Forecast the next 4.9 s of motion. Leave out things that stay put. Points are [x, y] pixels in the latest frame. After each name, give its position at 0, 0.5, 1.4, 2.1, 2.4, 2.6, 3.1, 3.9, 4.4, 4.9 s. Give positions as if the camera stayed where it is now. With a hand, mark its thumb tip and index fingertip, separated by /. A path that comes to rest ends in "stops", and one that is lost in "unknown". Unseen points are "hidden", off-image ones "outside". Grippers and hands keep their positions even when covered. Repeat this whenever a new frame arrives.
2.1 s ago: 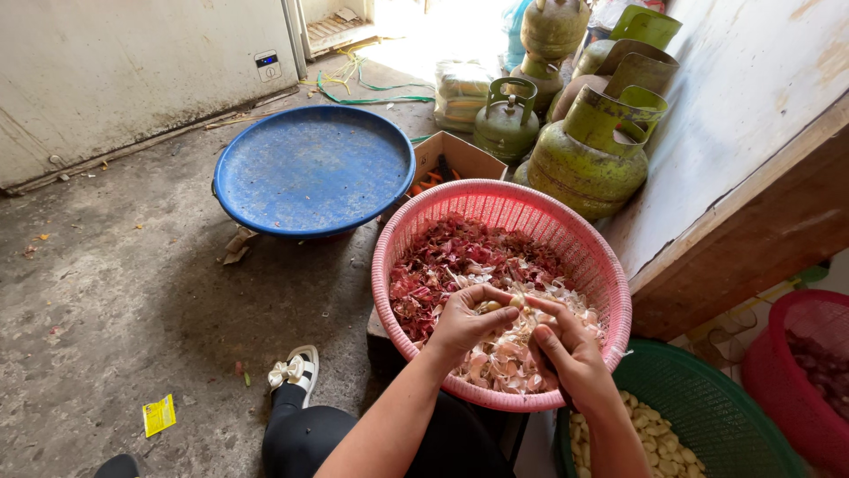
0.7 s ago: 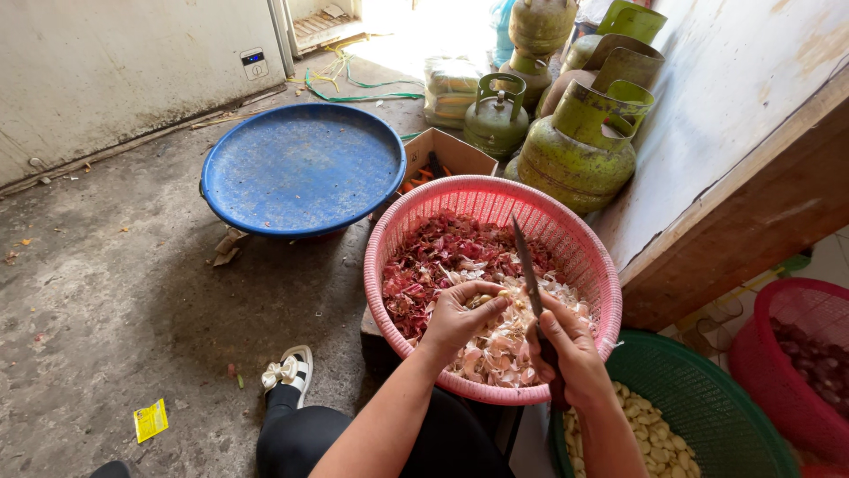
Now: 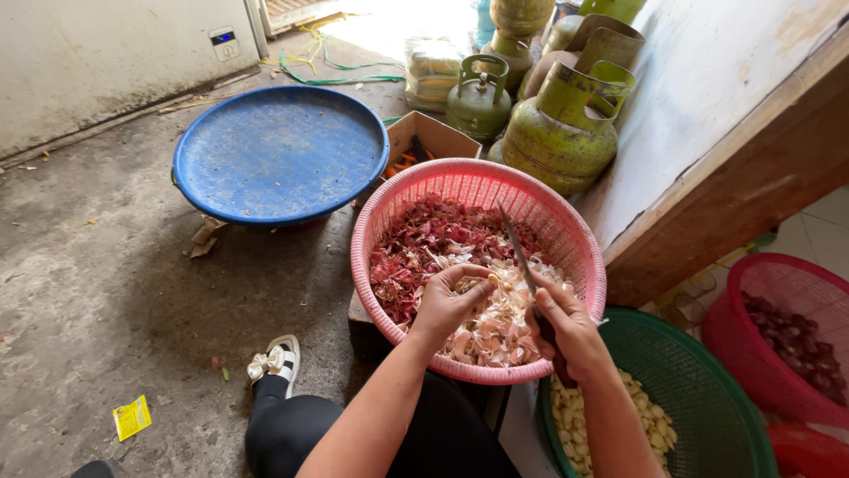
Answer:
kitchen knife with dark handle: [532, 287] [548, 283] [632, 314] [516, 302] [510, 306] [511, 302] [501, 298] [529, 304] [561, 305] [554, 303]
bunch of garlic cloves: [472, 285] [484, 298] [501, 312] [493, 300] [489, 306] [489, 308] [485, 304] [490, 301] [490, 295] [496, 312]
peeled garlic clove: hidden hidden hidden hidden hidden hidden hidden hidden [510, 296] [510, 314]
left hand: [492, 285]/[492, 280] [503, 302]/[504, 296] [515, 301]/[517, 305] [506, 300]/[507, 285] [499, 291]/[501, 283] [501, 295]/[507, 290] [503, 302]/[504, 298] [507, 305]/[508, 295] [507, 306]/[512, 287] [522, 326]/[513, 309]
right hand: [541, 293]/[526, 272] [555, 317]/[549, 313] [600, 338]/[602, 331] [531, 335]/[528, 287] [526, 338]/[527, 290] [525, 336]/[524, 286] [516, 327]/[518, 303] [547, 319]/[533, 316] [558, 304]/[556, 278] [524, 315]/[526, 310]

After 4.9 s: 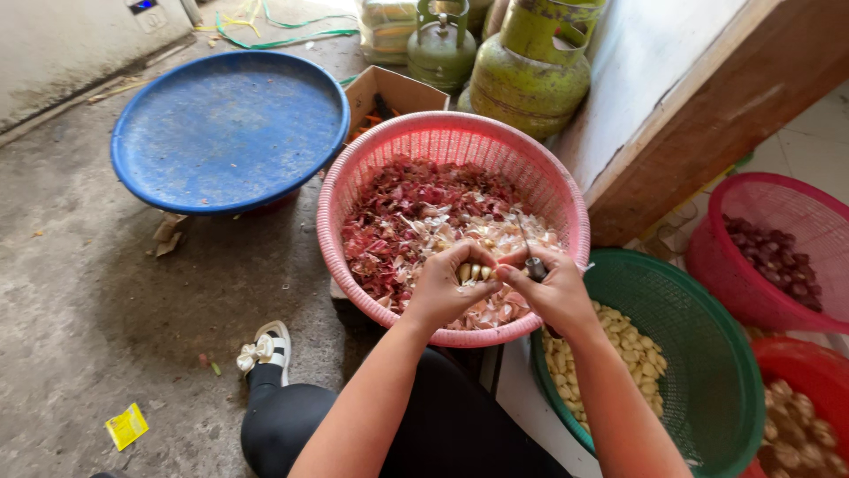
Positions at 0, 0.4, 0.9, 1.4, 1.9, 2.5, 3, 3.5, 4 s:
kitchen knife with dark handle: [531, 255] [616, 245] [521, 265] [475, 264] [473, 260] [511, 260] [539, 252] [532, 266] [529, 263]
bunch of garlic cloves: [472, 272] [463, 270] [455, 269] [457, 275] [459, 274] [472, 280] [468, 271] [460, 271] [468, 283]
peeled garlic clove: [487, 272] [589, 288] hidden hidden hidden hidden hidden hidden hidden
left hand: [500, 284]/[490, 267] [492, 272]/[486, 264] [469, 255]/[471, 248] [472, 254]/[473, 256] [473, 257]/[477, 259] [487, 261]/[491, 270] [487, 273]/[495, 252] [480, 261]/[486, 257] [498, 281]/[501, 278]
right hand: [501, 271]/[504, 266] [595, 276]/[598, 276] [542, 291]/[524, 262] [493, 295]/[490, 249] [490, 287]/[487, 256] [531, 276]/[514, 279] [555, 264]/[540, 261] [512, 286]/[516, 264] [505, 290]/[507, 284]

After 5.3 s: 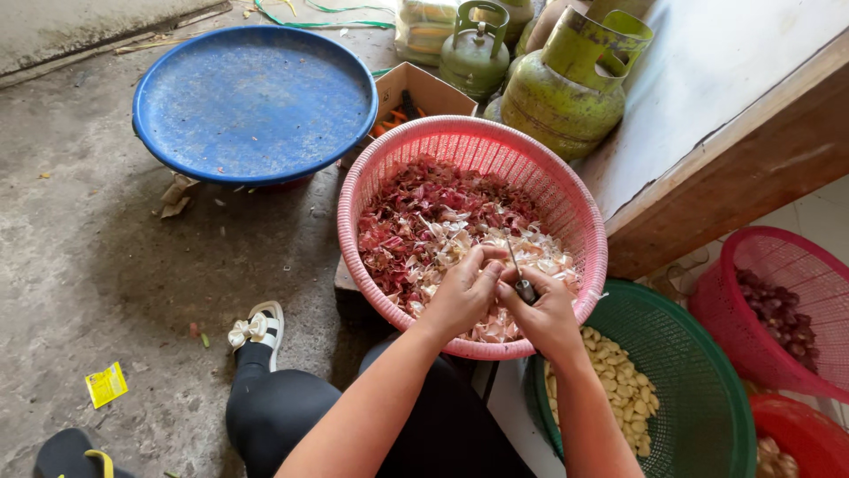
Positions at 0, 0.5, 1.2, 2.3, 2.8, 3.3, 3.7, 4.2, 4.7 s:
kitchen knife with dark handle: [517, 272] [570, 255] [506, 263] [529, 275] [558, 268] [553, 293] [511, 275] [527, 287] [491, 267]
bunch of garlic cloves: hidden hidden [475, 269] [483, 273] [479, 288] [482, 280] [477, 283] [479, 278] [459, 276]
left hand: [497, 263]/[507, 258] [499, 262]/[515, 267] [504, 267]/[503, 258] [500, 272]/[504, 267] [507, 292]/[508, 274] [509, 280]/[509, 259] [507, 278]/[504, 267] [501, 274]/[502, 261] [483, 270]/[484, 262]
right hand: [498, 284]/[498, 283] [536, 276]/[531, 268] [522, 293]/[519, 249] [543, 288]/[528, 279] [571, 281]/[557, 274] [558, 287]/[542, 252] [529, 302]/[512, 263] [538, 296]/[515, 263] [506, 298]/[499, 261]

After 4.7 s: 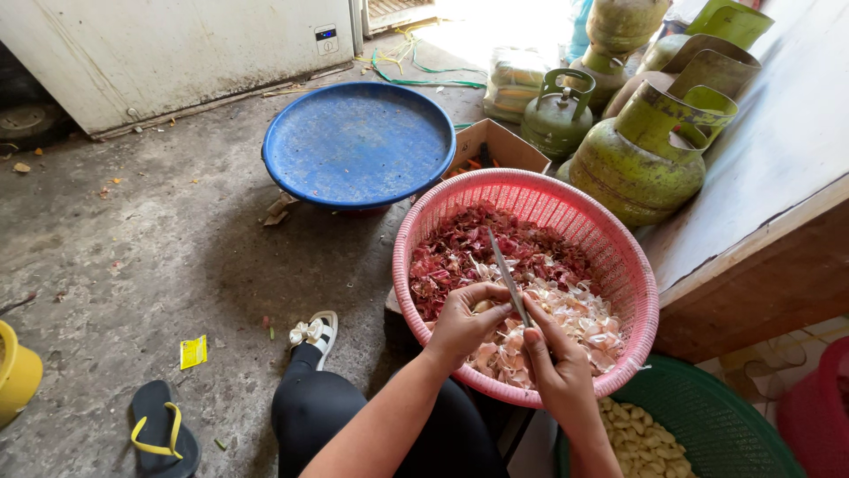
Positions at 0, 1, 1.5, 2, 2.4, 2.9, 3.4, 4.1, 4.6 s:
kitchen knife with dark handle: [517, 303] [543, 324] [551, 324] [597, 312] [594, 313] [637, 365] [565, 345] [581, 298] [535, 305]
bunch of garlic cloves: [487, 307] [496, 312] [497, 311] [492, 309] [495, 315] hidden hidden [521, 309] [507, 308]
peeled garlic clove: [528, 309] [519, 312] [527, 311] [522, 306] [529, 313] [591, 360] hidden hidden hidden
left hand: [511, 305]/[514, 299] [528, 326]/[520, 308] [527, 322]/[525, 304] [520, 308]/[521, 304] [523, 313]/[516, 313] [545, 328]/[554, 341] [497, 293]/[539, 303] [521, 296]/[535, 301] [522, 301]/[522, 300]
right hand: [526, 335]/[527, 299] [555, 343]/[544, 307] [566, 336]/[545, 314] [587, 342]/[585, 333] [565, 341]/[571, 329] [593, 370]/[597, 362] [537, 359]/[537, 337] [546, 316]/[541, 319] [551, 330]/[545, 290]

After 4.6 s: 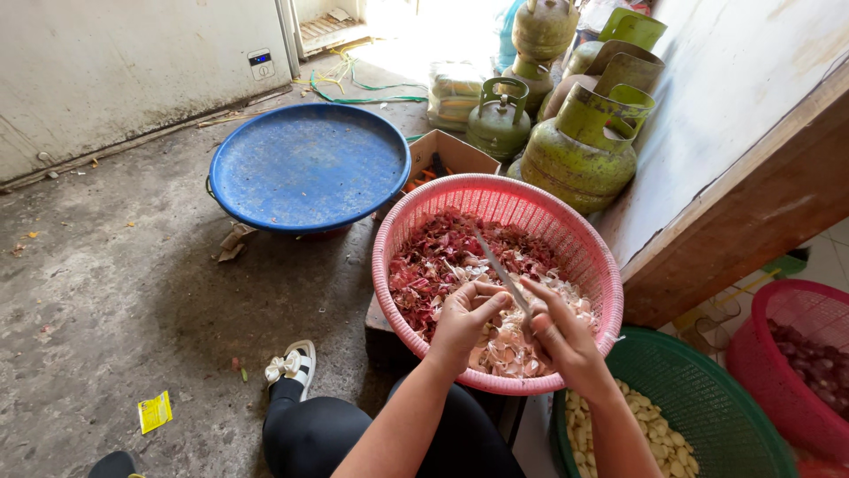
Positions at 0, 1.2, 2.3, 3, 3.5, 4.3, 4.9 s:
kitchen knife with dark handle: [517, 296] [521, 305] [520, 313] [527, 300] [520, 305] [560, 298] [560, 312]
left hand: [503, 295]/[503, 295] [497, 290]/[504, 296] [504, 301]/[500, 286] [498, 293]/[504, 278] [509, 304]/[506, 287] [495, 292]/[498, 283] [524, 328]/[520, 329]
right hand: [536, 316]/[524, 281] [537, 318]/[522, 314] [524, 321]/[512, 287] [540, 314]/[520, 292] [532, 319]/[515, 289] [544, 318]/[540, 293] [533, 335]/[532, 329]

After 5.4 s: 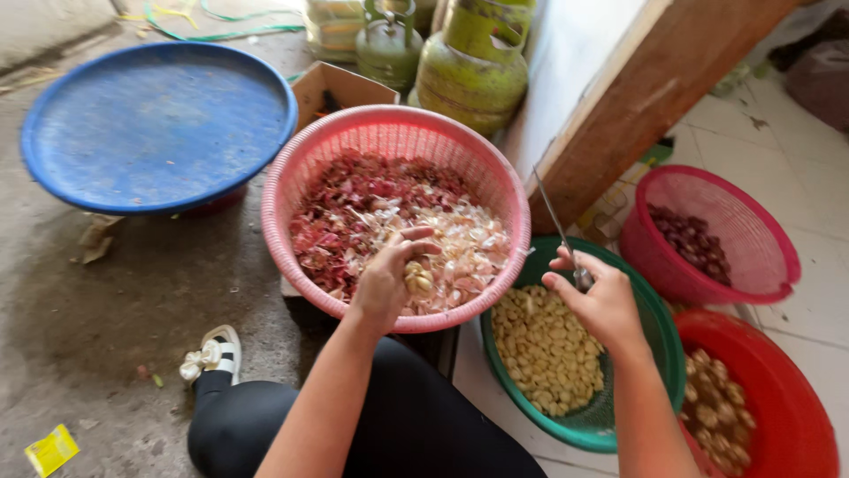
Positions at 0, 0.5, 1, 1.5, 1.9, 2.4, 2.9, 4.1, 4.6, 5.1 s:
kitchen knife with dark handle: [565, 243] [428, 234] [464, 211] [445, 223] [438, 222] [450, 235] [454, 216] [432, 258] [425, 238] [441, 259]
bunch of garlic cloves: [418, 276] [407, 259] [418, 234] [412, 237] [407, 246] [396, 253] [392, 250] [385, 249] [381, 245] [387, 248]
left hand: [404, 243]/[428, 232] [394, 241]/[405, 216] [407, 239]/[418, 219] [409, 241]/[409, 217] [409, 242]/[413, 226] [412, 251]/[411, 242] [419, 245]/[416, 236] [409, 240]/[410, 235] [408, 241]/[404, 238] [412, 247]/[412, 233]
right hand: [549, 271]/[557, 246] [415, 274]/[421, 254] [432, 238]/[435, 222] [417, 253]/[425, 231] [426, 256]/[422, 233] [423, 248]/[419, 236] [426, 245]/[424, 225] [433, 247]/[418, 239] [444, 246]/[429, 250] [445, 247]/[430, 223]

